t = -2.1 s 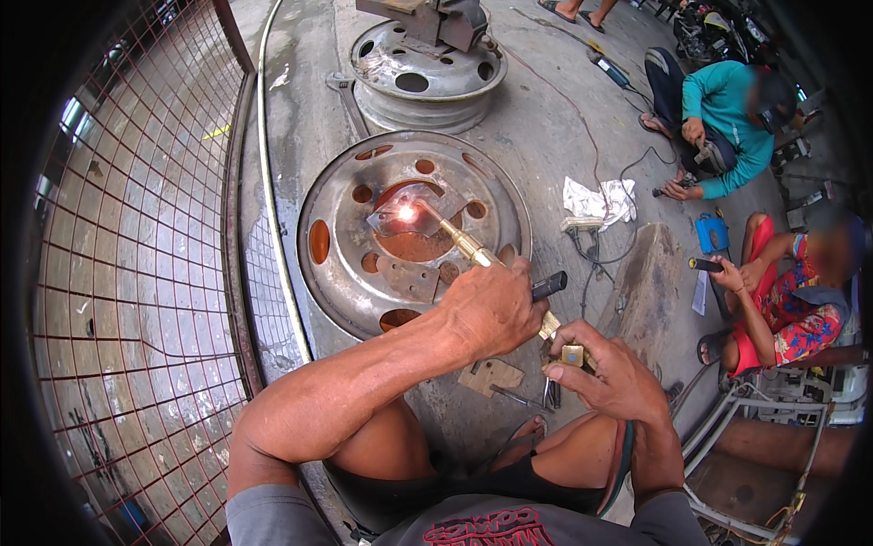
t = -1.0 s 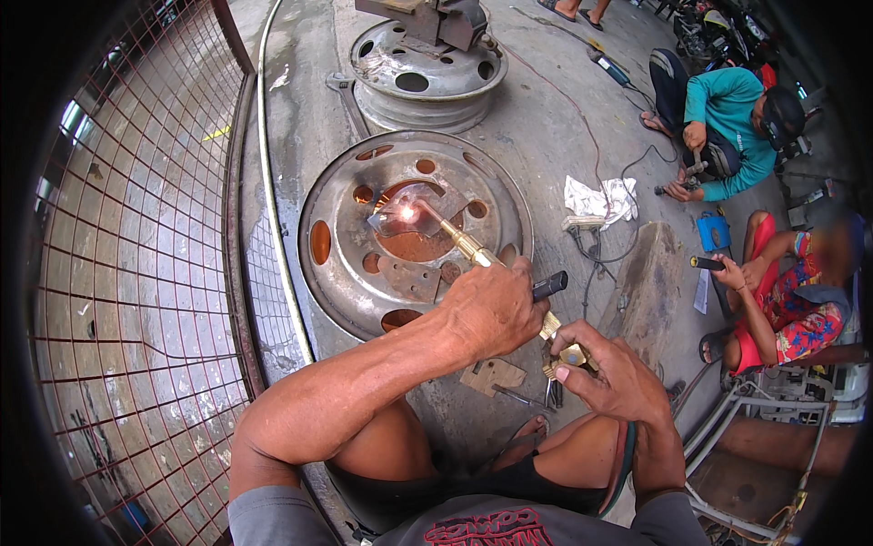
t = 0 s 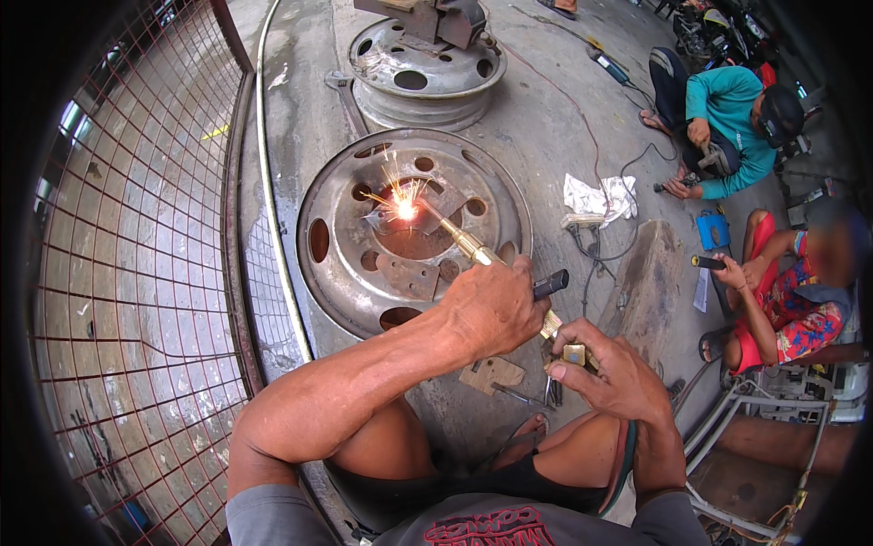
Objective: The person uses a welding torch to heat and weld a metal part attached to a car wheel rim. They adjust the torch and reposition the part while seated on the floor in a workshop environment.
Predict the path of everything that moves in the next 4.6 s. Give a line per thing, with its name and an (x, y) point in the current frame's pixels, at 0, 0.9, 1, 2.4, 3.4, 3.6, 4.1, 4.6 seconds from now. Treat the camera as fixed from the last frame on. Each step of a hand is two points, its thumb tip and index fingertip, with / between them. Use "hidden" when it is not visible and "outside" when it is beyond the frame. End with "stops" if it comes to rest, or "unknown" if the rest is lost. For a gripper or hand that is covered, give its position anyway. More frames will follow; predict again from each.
left hand: (539, 303)/(509, 275) (539, 305)/(507, 284) (537, 305)/(506, 284) (539, 301)/(504, 283) (536, 301)/(512, 256) (535, 300)/(511, 260) (537, 300)/(504, 281) (537, 299)/(505, 274)

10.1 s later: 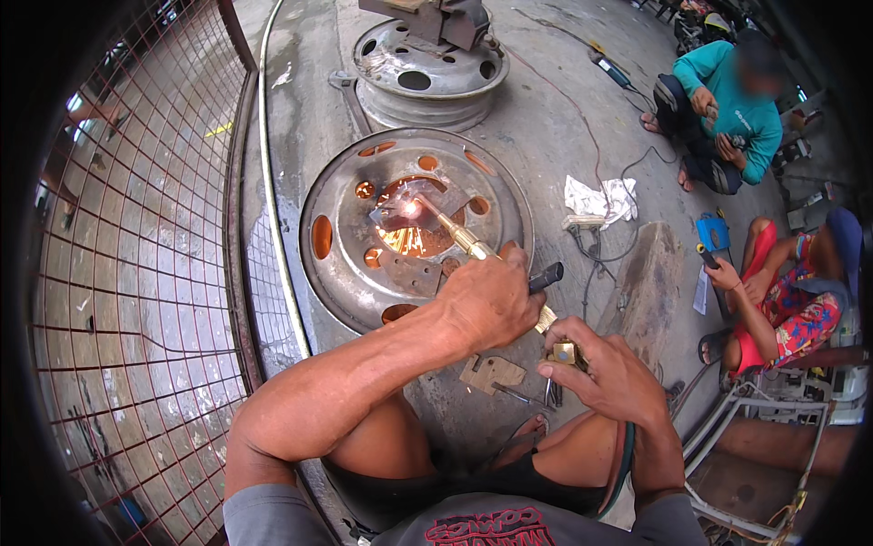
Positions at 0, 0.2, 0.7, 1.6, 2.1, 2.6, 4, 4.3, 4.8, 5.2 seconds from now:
brass gas torch: (482, 251) (484, 247) (486, 248) (488, 248) (488, 248) (488, 248) (545, 210) (541, 215) (555, 212) (543, 218)
black lighter: (544, 278) (548, 274) (551, 275) (554, 275) (553, 275) (553, 275) (581, 271) (573, 263) (587, 269) (584, 272)
left hand: (535, 295)/(511, 263) (537, 293)/(514, 260) (538, 293)/(513, 252) (539, 295)/(511, 270) (540, 295)/(510, 268) (541, 296)/(510, 266) (587, 257)/(564, 228) (583, 249)/(558, 235) (594, 252)/(570, 234) (581, 256)/(555, 245)
right hand: (545, 371)/(556, 344) (546, 367)/(558, 342) (549, 367)/(563, 341) (552, 366)/(564, 341) (556, 365)/(564, 341) (558, 367)/(564, 342) (573, 367)/(602, 317) (617, 344)/(609, 310) (595, 351)/(614, 304) (564, 354)/(566, 338)

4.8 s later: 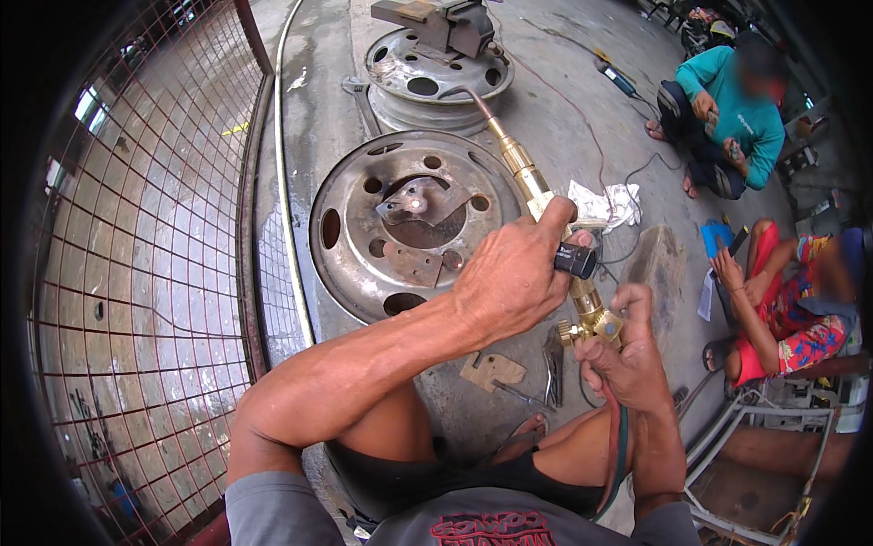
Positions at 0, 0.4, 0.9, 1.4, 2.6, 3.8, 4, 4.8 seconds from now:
brass gas torch: (543, 206) (533, 212) (521, 229) (510, 234) (488, 241) (480, 234) stops
black lighter: (574, 259) (571, 263) (566, 262) (552, 254) (538, 254) (535, 242) stops
left hand: (579, 242)/(558, 227) (568, 247)/(545, 238) (553, 267)/(534, 244) (540, 269)/(527, 249) (532, 270)/(512, 266) (529, 259)/(509, 260) stops
right hand: (582, 338)/(604, 296) (553, 343)/(557, 329) (559, 370)/(573, 282) (546, 364)/(571, 280) (548, 351)/(555, 340) (549, 347)/(558, 320) stops

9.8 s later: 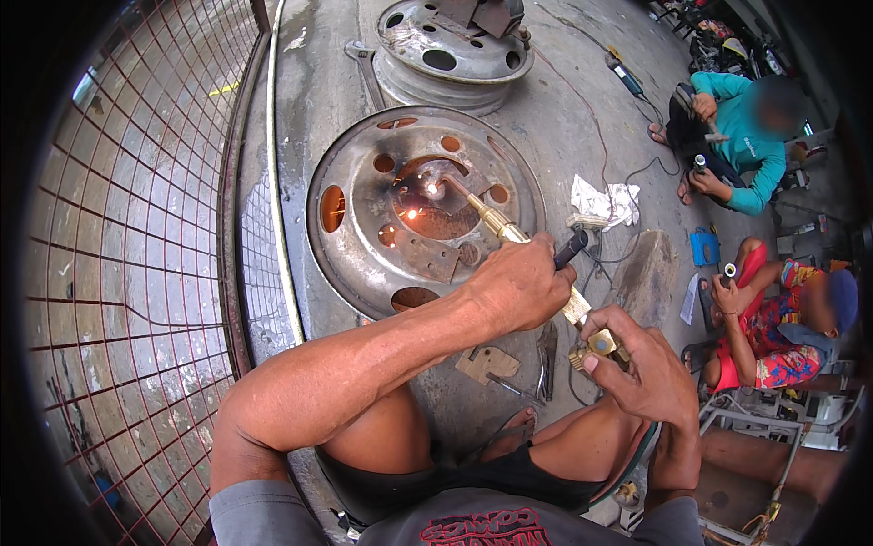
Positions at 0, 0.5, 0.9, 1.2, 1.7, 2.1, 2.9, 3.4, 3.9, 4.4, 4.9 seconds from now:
black lighter: (570, 250) (565, 249) (564, 249) (563, 249) (554, 253) stops
left hand: (562, 269)/(534, 267) (562, 268)/(533, 262) (561, 269)/(532, 263) (560, 269)/(531, 263) (558, 273)/(527, 266) (569, 270)/(535, 259) (567, 272)/(531, 251) (568, 272)/(531, 251) (569, 271)/(528, 245) (568, 272)/(530, 244) (565, 272)/(533, 262)
right hand: (591, 363)/(592, 337) (579, 363)/(588, 336) (579, 362)/(588, 337) (582, 363)/(586, 335) (572, 366)/(581, 337) (579, 358)/(588, 335) (579, 357)/(587, 337) (578, 356)/(588, 339) (581, 354)/(590, 337) (583, 357)/(589, 334) (587, 363)/(588, 335)

